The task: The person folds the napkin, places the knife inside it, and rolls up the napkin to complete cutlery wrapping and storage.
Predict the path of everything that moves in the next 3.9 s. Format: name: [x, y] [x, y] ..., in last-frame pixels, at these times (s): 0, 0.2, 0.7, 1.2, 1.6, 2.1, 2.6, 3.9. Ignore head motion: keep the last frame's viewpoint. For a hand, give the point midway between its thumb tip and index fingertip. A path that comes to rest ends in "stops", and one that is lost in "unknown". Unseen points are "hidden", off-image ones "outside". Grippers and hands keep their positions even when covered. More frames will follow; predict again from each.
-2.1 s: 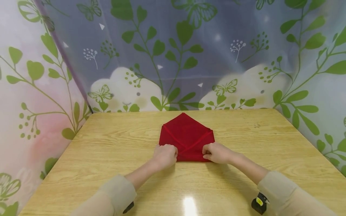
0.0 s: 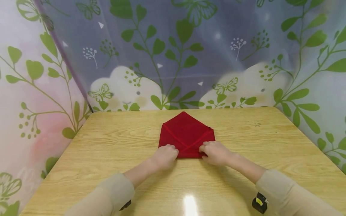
left hand: [173, 155] [173, 155] [172, 154] [176, 149] [176, 148] [174, 149] stops

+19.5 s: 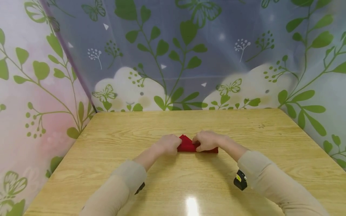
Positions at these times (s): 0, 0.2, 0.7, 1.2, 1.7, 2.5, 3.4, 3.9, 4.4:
left hand: [175, 146] [176, 146] [178, 145] [175, 145] [174, 148] [176, 146] [175, 141] [175, 138] [172, 142]

